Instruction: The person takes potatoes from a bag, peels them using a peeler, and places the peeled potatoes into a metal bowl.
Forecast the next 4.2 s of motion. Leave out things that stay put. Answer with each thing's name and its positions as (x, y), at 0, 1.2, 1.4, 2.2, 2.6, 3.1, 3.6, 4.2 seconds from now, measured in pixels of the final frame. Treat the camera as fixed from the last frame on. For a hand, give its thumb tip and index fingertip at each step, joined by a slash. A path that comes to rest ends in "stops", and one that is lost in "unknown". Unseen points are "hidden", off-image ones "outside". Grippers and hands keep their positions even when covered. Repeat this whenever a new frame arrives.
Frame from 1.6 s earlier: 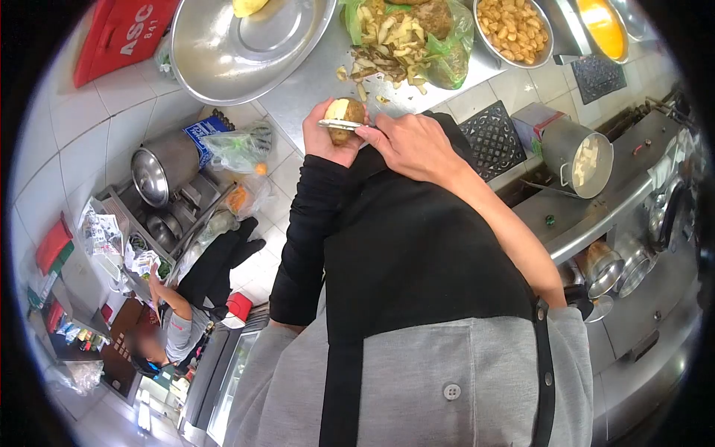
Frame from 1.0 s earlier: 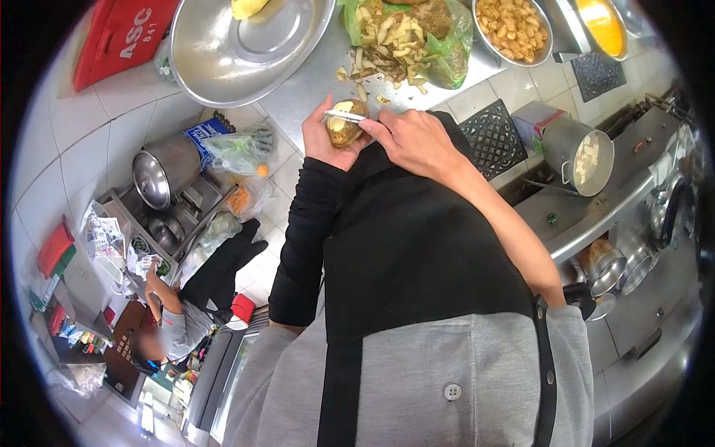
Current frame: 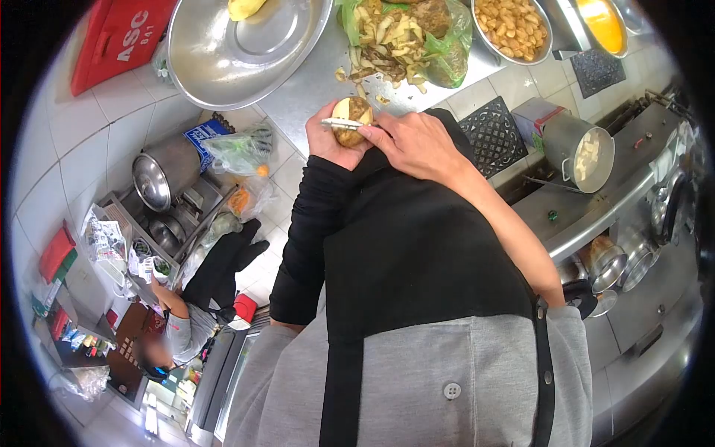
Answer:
metal peeler with black handle: (357, 126) (379, 91) (365, 106) (372, 102) (371, 100) (394, 94) (365, 112) (374, 103)
left hand: (330, 101)/(354, 97) (349, 113)/(358, 105) (359, 124)/(359, 105) (366, 131)/(338, 110) (379, 128)/(345, 99) (362, 127)/(340, 102) (365, 126)/(345, 109) (374, 132)/(357, 110)
right hand: (365, 130)/(385, 131) (384, 96)/(404, 116) (374, 111)/(396, 125) (381, 108)/(401, 126) (380, 98)/(401, 121) (397, 95)/(417, 113) (374, 114)/(398, 129) (377, 106)/(396, 124)

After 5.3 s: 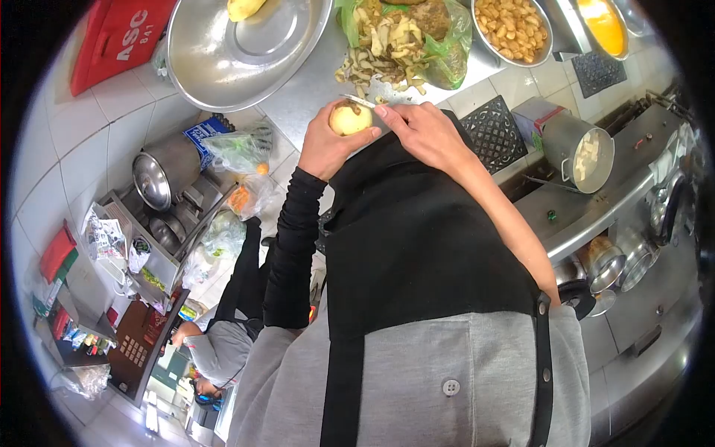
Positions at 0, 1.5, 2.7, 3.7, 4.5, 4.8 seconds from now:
small potato: (350, 118) (345, 117) (336, 117) (340, 116) (343, 125) (363, 112)
metal peeler with black handle: (373, 106) (356, 118) (349, 114) (364, 107) (387, 83) (401, 79)
left hand: (374, 131)/(354, 109) (363, 130)/(346, 111) (355, 134)/(329, 105) (365, 131)/(339, 103) (367, 149)/(349, 110) (372, 129)/(348, 83)
right hand: (380, 106)/(397, 126) (363, 122)/(387, 129) (354, 116)/(381, 132) (368, 114)/(389, 127) (388, 89)/(406, 120) (378, 97)/(373, 104)

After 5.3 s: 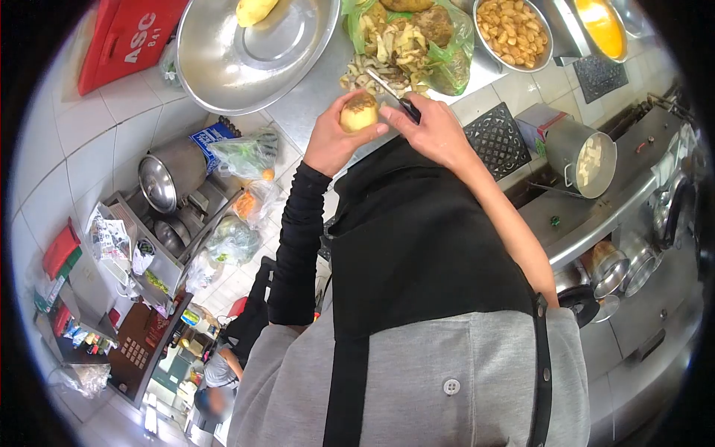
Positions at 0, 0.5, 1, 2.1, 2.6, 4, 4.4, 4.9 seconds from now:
small potato: (359, 113) (356, 124) (356, 123) (363, 127) (357, 133) stops
metal peeler with black handle: (394, 95) (383, 110) (391, 106) (385, 114) (398, 106) (375, 111) (388, 110) (382, 112)
left hand: (385, 128)/(361, 95) (374, 145)/(356, 127) (375, 134)/(365, 109) (377, 129)/(365, 108) (376, 143)/(349, 122) (365, 133)/(367, 119) (372, 142)/(357, 134) (374, 141)/(370, 126)
right hand: (386, 112)/(406, 118) (393, 119)/(415, 129) (397, 110)/(415, 132) (393, 118)/(409, 135) (403, 109)/(423, 123) (382, 110)/(394, 130) (391, 114)/(417, 123) (390, 115)/(406, 136)

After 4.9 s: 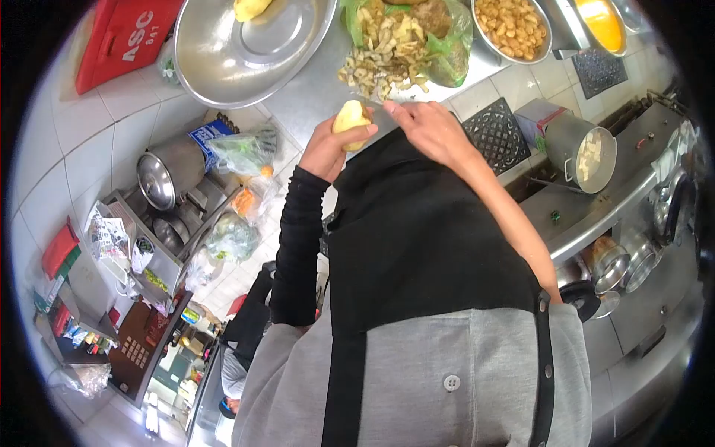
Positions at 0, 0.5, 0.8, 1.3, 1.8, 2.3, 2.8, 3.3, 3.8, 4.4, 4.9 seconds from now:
small potato: (352, 123) (353, 120) (354, 121) (356, 126) (360, 113) (355, 126) (253, 53) (295, 37) stops
large potato: (431, 18) (431, 18) (431, 18) (431, 18) (431, 18) (431, 18) (431, 18) hidden hidden (371, 86) (373, 98)
metal peeler with black handle: (381, 103) (395, 103) (370, 118) (400, 100) (385, 98) (376, 105) (409, 91) (459, 76) (462, 82) (414, 82) (388, 100)
left hand: (372, 132)/(369, 117) (373, 137)/(353, 115) (375, 138)/(368, 126) (374, 135)/(373, 120) (385, 132)/(358, 103) (369, 158)/(370, 126) (276, 56)/(250, 52) (444, 14)/(433, 0) (424, 29)/outside (349, 61)/(388, 60) (356, 70)/(385, 69)
right hand: (388, 105)/(405, 127) (399, 107)/(422, 117) (381, 123)/(401, 131) (403, 100)/(425, 115) (392, 106)/(411, 119) (390, 106)/(414, 119) (418, 95)/(434, 121) (466, 83)/(465, 112) (469, 89)/(466, 121) (422, 94)/(429, 96) (396, 108)/(414, 110)

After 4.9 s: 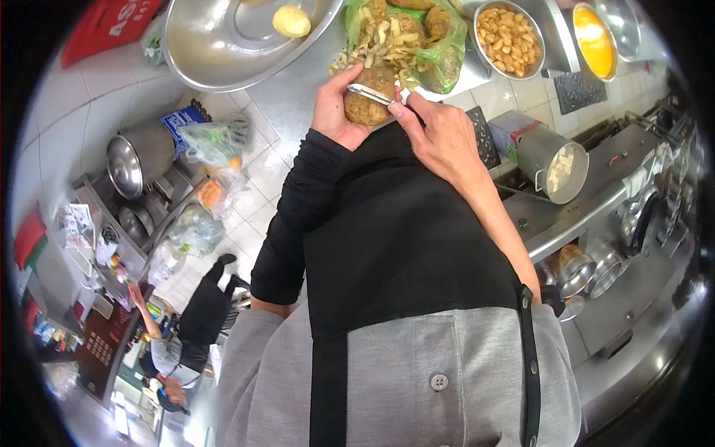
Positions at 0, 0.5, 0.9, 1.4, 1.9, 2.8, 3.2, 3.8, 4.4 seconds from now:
large potato: (370, 96) (365, 123) (350, 122) (363, 131) (371, 130) (365, 132) (367, 136) (364, 139) (365, 146)
metal peeler with black handle: (384, 101) (378, 129) (380, 117) (393, 111) (389, 130) (386, 117) (400, 98) stops
left hand: (354, 66)/(382, 68) (343, 93)/(365, 96) (331, 97)/(355, 100) (349, 107)/(372, 109) (349, 104)/(369, 110) (338, 105)/(370, 104) (351, 109)/(381, 118) (347, 113)/(381, 119) (343, 120)/(377, 124)
right hand: (393, 109)/(408, 112) (387, 134)/(400, 133) (391, 122)/(409, 134) (405, 114)/(417, 127) (406, 126)/(423, 133) (397, 122)/(413, 131) (407, 111)/(420, 115) (410, 100)/(424, 113) (412, 99)/(423, 111)

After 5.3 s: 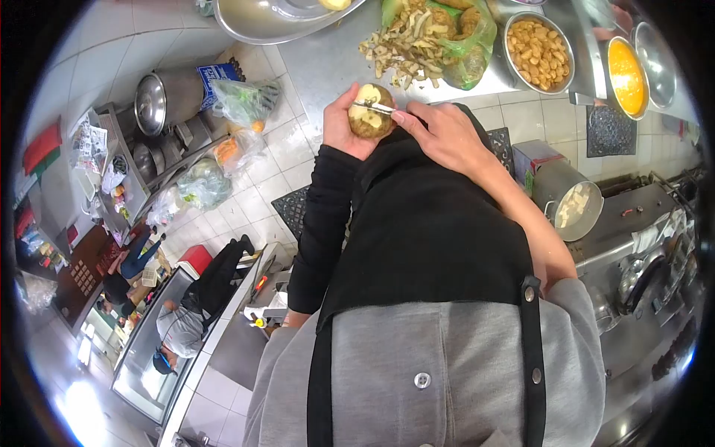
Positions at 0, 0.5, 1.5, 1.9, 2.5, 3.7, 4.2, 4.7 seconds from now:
large potato: (371, 112) (361, 112) (373, 114) (370, 116) (369, 114) (385, 107) (377, 115) (380, 119)
metal peeler with black handle: (387, 110) (406, 80) (391, 115) (399, 101) (406, 94) (400, 101) (424, 92) (408, 101)
left hand: (349, 86)/(379, 89) (343, 84)/(370, 88) (358, 89)/(382, 97) (352, 82)/(378, 93) (353, 84)/(379, 93) (401, 126)/(384, 113) (389, 137)/(371, 114) (394, 150)/(391, 124)
right hand: (396, 115)/(412, 124) (417, 85)/(432, 94) (400, 121)/(417, 128) (407, 106)/(422, 119) (413, 95)/(430, 115) (416, 106)/(431, 115) (431, 96)/(446, 112) (419, 104)/(435, 120)

